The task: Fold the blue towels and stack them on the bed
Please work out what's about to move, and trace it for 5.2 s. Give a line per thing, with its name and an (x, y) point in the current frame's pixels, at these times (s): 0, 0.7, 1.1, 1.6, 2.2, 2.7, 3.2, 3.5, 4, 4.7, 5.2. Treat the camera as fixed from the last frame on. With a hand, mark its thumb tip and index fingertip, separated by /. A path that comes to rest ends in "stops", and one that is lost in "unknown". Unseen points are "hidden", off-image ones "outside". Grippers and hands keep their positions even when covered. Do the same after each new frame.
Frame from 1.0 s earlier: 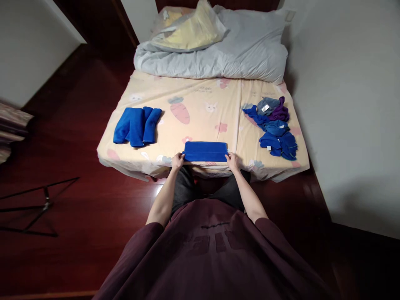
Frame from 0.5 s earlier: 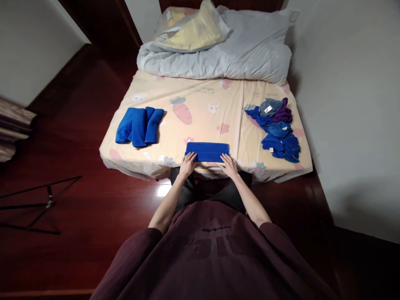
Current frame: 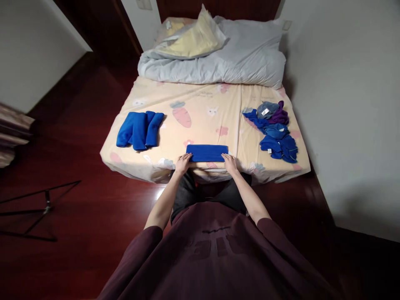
royal blue towel: (207, 153) (207, 154) (208, 154) (207, 157) (207, 157) (207, 157) (208, 156) (208, 155) (206, 146) (157, 147) (140, 135)
left hand: (188, 162)/(194, 155) (189, 159)/(188, 156) (188, 155)/(187, 154) (187, 154)/(186, 155) (187, 155)/(186, 155) (193, 166)/(193, 166) (203, 153)/(203, 158) (197, 149)/(197, 151) (207, 147)/(205, 142) (171, 163)/(166, 156) (153, 150)/(147, 146)
right hand: (226, 161)/(220, 155) (227, 157)/(227, 155) (229, 154)/(228, 158) (228, 156)/(228, 159) (228, 157)/(228, 159) (228, 156)/(228, 157) (229, 159)/(229, 159) (231, 161)/(229, 160) (208, 154)/(209, 143) (148, 148)/(151, 135) (128, 131)/(129, 123)

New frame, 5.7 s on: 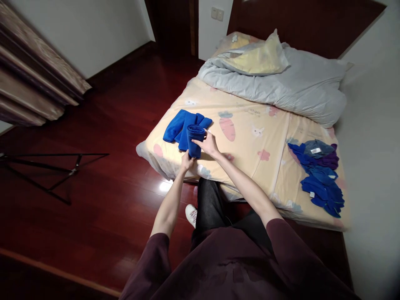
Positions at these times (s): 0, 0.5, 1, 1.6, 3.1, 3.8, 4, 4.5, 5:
royal blue towel: (195, 141) (197, 140) (196, 139) (199, 133) (201, 138) stops
lighter blue towel: (323, 175) (323, 175) (323, 175) (323, 175) (322, 175) (333, 178) (347, 187) (291, 197) (290, 191)
left hand: (197, 157)/(194, 151) (197, 156)/(194, 152) (198, 157)/(193, 151) (202, 161)/(205, 153) (220, 205)/(220, 204) (221, 205)/(221, 203) (221, 207)/(222, 205) (237, 214)/(237, 213) (268, 213)/(263, 199)
right hand: (192, 140)/(196, 130) (193, 141)/(198, 132) (193, 143)/(201, 130) (226, 205)/(230, 196) (314, 183)/(313, 181) (363, 187)/(372, 179) (390, 198)/outside (313, 193)/(308, 191) (295, 199)/(293, 197)

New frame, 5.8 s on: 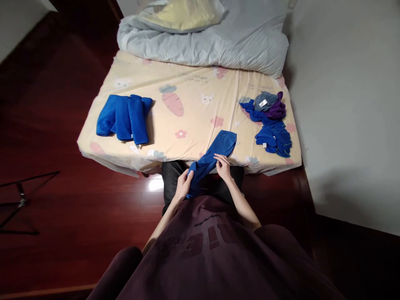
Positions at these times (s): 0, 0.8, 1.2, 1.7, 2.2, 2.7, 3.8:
lighter blue towel: (209, 161) (199, 167) (194, 170) (192, 162) (196, 161) (196, 168) (204, 156)
left hand: (193, 171)/(194, 176) (179, 173)/(180, 180) (168, 176)/(173, 176) (147, 165)/(153, 161) (134, 154)/(132, 156) (118, 162)/(121, 162) (137, 127)/(138, 129)
right hand: (217, 161)/(211, 157) (208, 163)/(204, 158) (216, 155)/(212, 153) (238, 150)/(232, 148) (257, 155)/(251, 152) (273, 158)/(266, 156) (267, 137)/(270, 140)

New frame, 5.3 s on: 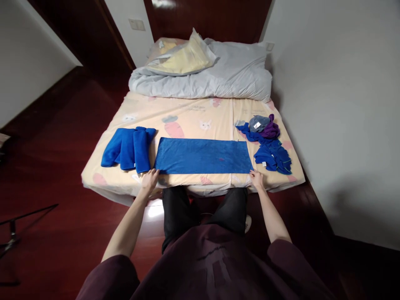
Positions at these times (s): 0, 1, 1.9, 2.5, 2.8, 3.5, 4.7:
left hand: (156, 176)/(159, 172) (159, 181)/(161, 179) (149, 170)/(147, 163) (168, 174)/(164, 169) (187, 166)/(187, 158) (187, 167)/(186, 159) (171, 147)/(165, 140)
right hand: (251, 174)/(247, 173) (244, 181)/(250, 175) (244, 181)/(249, 175) (245, 171)/(247, 169) (227, 157)/(227, 150) (236, 149)/(239, 144) (238, 148)/(241, 143)

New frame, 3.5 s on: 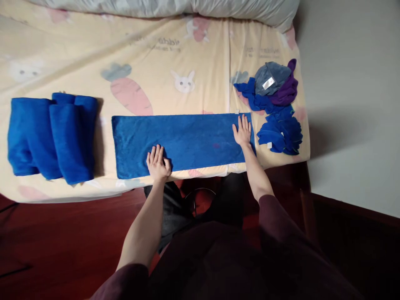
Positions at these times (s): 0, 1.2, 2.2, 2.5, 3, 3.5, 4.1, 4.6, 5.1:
left hand: (167, 159)/(163, 146) (135, 128)/(120, 117) (136, 154)/(129, 142) (136, 154)/(129, 143) (173, 203)/(172, 193) (191, 203)/(192, 198) (199, 202)/(201, 193) (200, 176)/(203, 176) (196, 171)/(202, 170)
right hand: (234, 125)/(239, 116) (237, 123)/(242, 114) (237, 123)/(242, 114) (243, 159)/(247, 149) (235, 189)/(238, 182) stops

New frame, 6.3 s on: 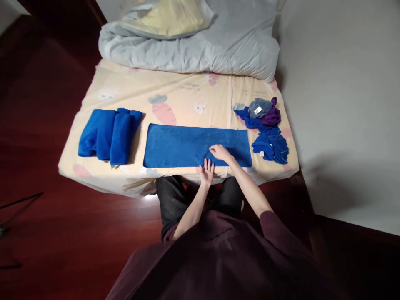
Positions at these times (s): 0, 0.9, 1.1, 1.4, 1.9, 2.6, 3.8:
lighter blue towel: (198, 147) (198, 148) (199, 148) (199, 146) (200, 142) (199, 124) (209, 144)
left hand: (201, 164)/(205, 157) (201, 164)/(206, 159) (202, 165)/(205, 162) (200, 167)/(202, 165) (171, 150)/(170, 162) (138, 80)/(139, 96) (166, 119)/(149, 112)
right hand: (209, 149)/(208, 149) (202, 129)/(204, 128) (203, 125)/(203, 124) (203, 121)/(202, 120) (208, 104)/(211, 103) (255, 107)/(264, 108) (268, 151)/(279, 144)

